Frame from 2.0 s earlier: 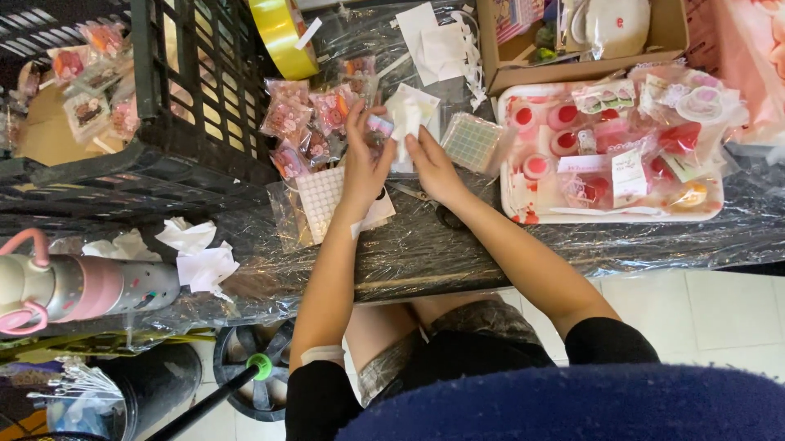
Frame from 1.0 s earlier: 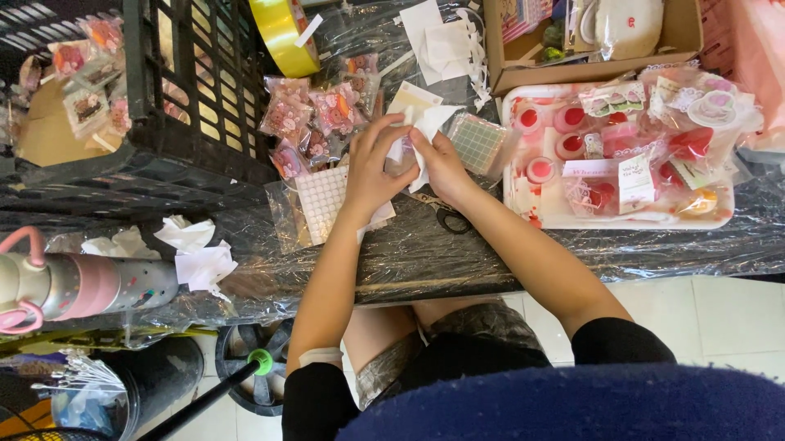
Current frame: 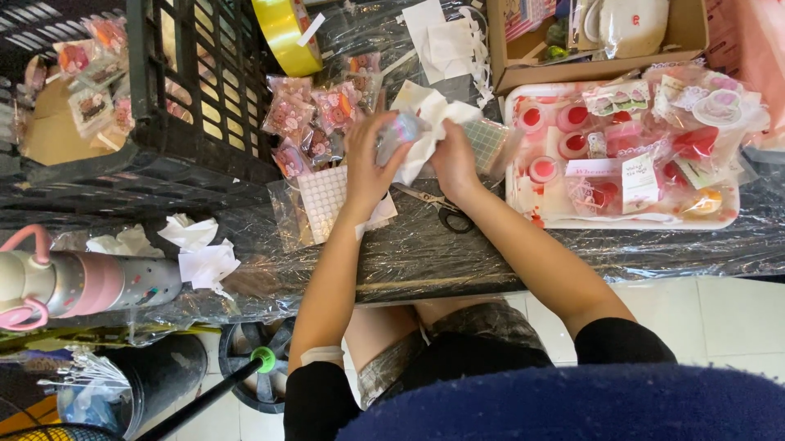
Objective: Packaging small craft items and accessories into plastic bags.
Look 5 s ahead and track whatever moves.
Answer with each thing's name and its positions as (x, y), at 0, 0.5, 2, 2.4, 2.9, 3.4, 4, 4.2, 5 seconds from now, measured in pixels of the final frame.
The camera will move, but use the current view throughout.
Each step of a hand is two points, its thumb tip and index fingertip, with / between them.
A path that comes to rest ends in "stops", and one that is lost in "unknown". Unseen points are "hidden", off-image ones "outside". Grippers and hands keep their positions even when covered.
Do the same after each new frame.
white tissue: (428, 127) (429, 123) (426, 142) (429, 137) (415, 161) (419, 154) (443, 131) (457, 109) (372, 39)
small pink and blue trinket: (399, 132) (411, 144) (404, 143) (406, 144) (396, 132) (392, 135) (387, 127) (393, 134) (396, 137)
left hand: (410, 145)/(393, 115) (425, 160)/(410, 127) (422, 155)/(401, 126) (424, 156)/(400, 134) (407, 145)/(378, 139) (411, 146)/(377, 137) (402, 138)/(372, 128) (406, 143)/(380, 122) (413, 150)/(387, 114)
right hand: (446, 119)/(428, 113) (431, 124)/(427, 127) (422, 132)/(416, 142) (427, 127)/(418, 134) (419, 135)/(412, 135) (417, 134)/(415, 129) (446, 118)/(441, 112) (496, 84)/(467, 70) (449, 127)/(442, 102)

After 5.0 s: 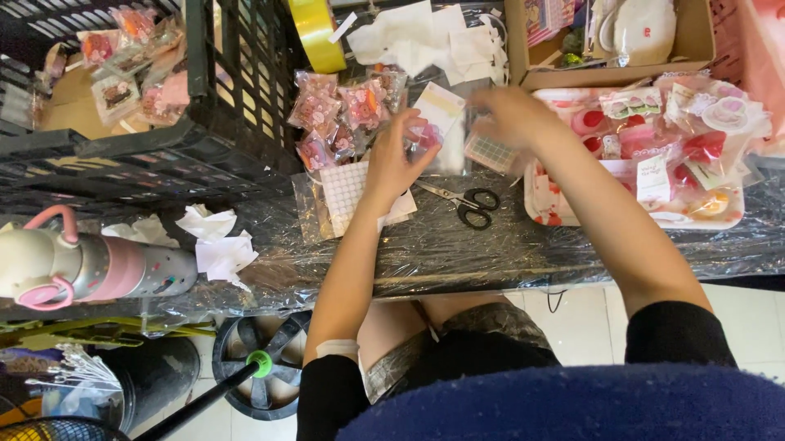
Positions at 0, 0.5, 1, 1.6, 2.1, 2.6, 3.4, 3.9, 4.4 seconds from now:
small pink and blue trinket: (422, 134) (442, 143) (477, 166) (479, 166) (443, 134) (439, 140) (461, 122) (468, 125) (465, 134)
green grid-patterned plastic bag: (491, 149) (481, 141) (481, 136) (529, 105) (520, 79) (445, 124) (432, 134) (434, 139) (433, 147)
stack of pink grid-patterned bags: hidden (503, 159) (508, 148) (516, 124) stops
left hand: (437, 148)/(415, 111) (456, 158)/(445, 126) (484, 177)/(481, 153) (484, 173)/(488, 153) (452, 150)/(451, 118) (432, 145)/(426, 111) (436, 150)/(426, 112) (432, 146)/(425, 126) (444, 152)/(432, 139)
right hand: (473, 128)/(466, 104) (486, 120)/(488, 110) (502, 110)/(502, 103) (569, 87)/(573, 85) (553, 79)/(557, 77) (463, 141)/(482, 110) (460, 143)/(469, 110) (462, 142)/(474, 109) (458, 149)/(481, 122)

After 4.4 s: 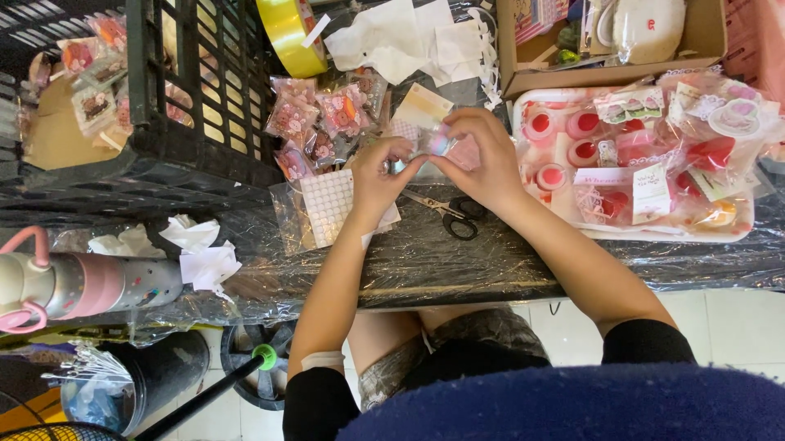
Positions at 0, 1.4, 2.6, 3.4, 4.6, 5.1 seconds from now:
green grid-patterned plastic bag: (417, 149) (420, 161) (421, 161) (426, 157) (433, 165) (436, 166)
left hand: (422, 158)/(408, 145) (426, 161)/(406, 135) (401, 143)/(395, 145) (405, 144)/(405, 144) (416, 155)/(417, 142) (413, 152)/(412, 139)
right hand: (432, 158)/(452, 130) (439, 150)/(437, 138) (434, 155)/(443, 134) (443, 144)/(448, 125) (438, 152)/(440, 139) (448, 145)/(449, 137)

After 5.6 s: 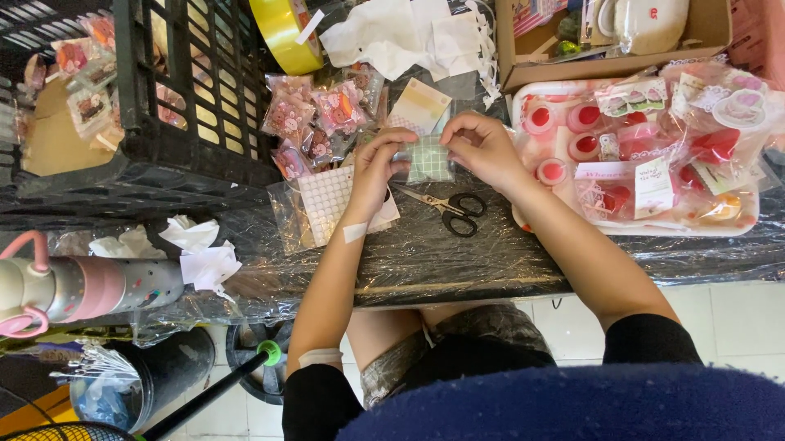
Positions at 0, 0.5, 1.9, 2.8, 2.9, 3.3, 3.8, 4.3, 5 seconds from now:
green grid-patterned plastic bag: (427, 159) (425, 156) (295, 92) (317, 85) stops
left hand: (396, 144)/(411, 138) (414, 155)/(411, 138) (314, 120)/(303, 86) (428, 143)/(430, 130) (435, 151)/(436, 140) (436, 151)/(439, 141) (434, 150)/(432, 137) stops
right hand: (445, 141)/(444, 141) (431, 153)/(445, 140) (439, 143)/(439, 125) (529, 120)/(530, 111) (561, 107)/(561, 98) (593, 26)/(594, 10) (590, 14)/(596, 7) (568, 42)/(573, 16) (578, 45)/(580, 26)

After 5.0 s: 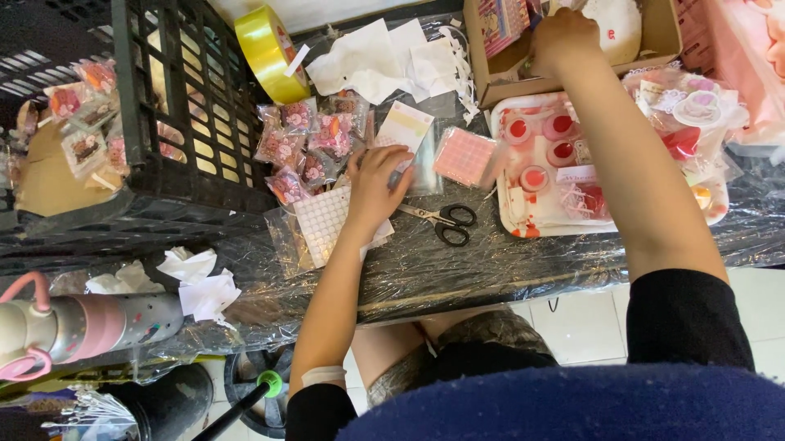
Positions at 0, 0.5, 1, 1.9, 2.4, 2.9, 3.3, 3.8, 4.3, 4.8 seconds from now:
white tissue: (359, 62) (359, 62) (356, 63) (416, 175) (418, 189) (412, 184) (414, 181) (418, 182) (406, 166) (417, 152)
small purple and green trinket: hidden (436, 96) (370, 140) (398, 158) (406, 174) (394, 176) (394, 177) (401, 174) stops
left hand: (411, 171)/(410, 157) (408, 167)/(396, 136) (384, 154)/(359, 136) (413, 175)/(370, 127) (422, 190)/(395, 140) (412, 183)/(385, 142) (414, 185)/(393, 145) (413, 184)/(402, 150) (401, 185)/(395, 151) (416, 188)/(397, 156)
right hand: (542, 65)/(542, 47) (438, 106)/(441, 88) (381, 91)/(386, 68) (421, 157)/(396, 159) (420, 153)/(402, 150) (418, 162)/(395, 168) (416, 164)/(403, 170) (417, 166)/(408, 168) (416, 167)/(401, 162) (426, 169)/(417, 150)

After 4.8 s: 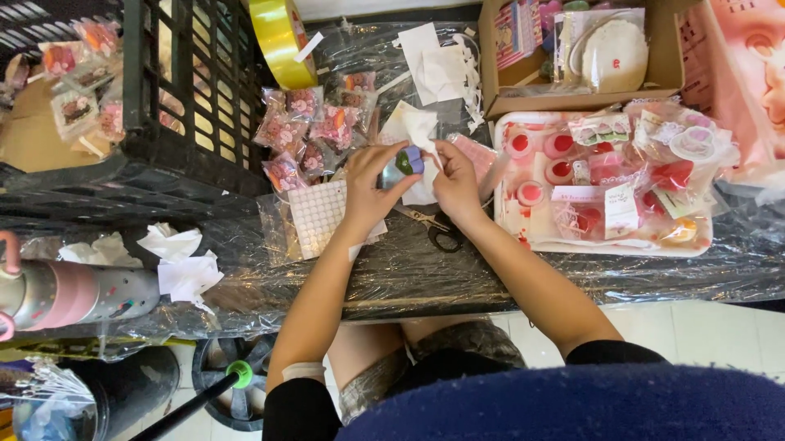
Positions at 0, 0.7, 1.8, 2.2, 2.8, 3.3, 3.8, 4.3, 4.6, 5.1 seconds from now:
small purple and green trinket: (406, 162) (398, 153) (389, 179) (392, 178) (397, 182) (420, 180) (423, 184) (403, 158) (393, 152) (401, 154)
left hand: (420, 182)/(405, 148) (410, 166)/(392, 133) (414, 178)/(399, 151) (417, 181)/(409, 152) (419, 186)/(411, 142) (420, 190)/(417, 148) (426, 198)/(429, 161) (413, 174)/(390, 131) (409, 172)/(379, 132) (413, 171)/(391, 130)
right hand: (430, 166)/(424, 146) (415, 170)/(413, 146) (415, 167)/(411, 152) (424, 166)/(416, 153) (430, 154)/(425, 140) (435, 151)/(414, 150) (434, 154)/(420, 149) (420, 162)/(414, 156) (459, 142)/(422, 140) (432, 156)/(433, 141)

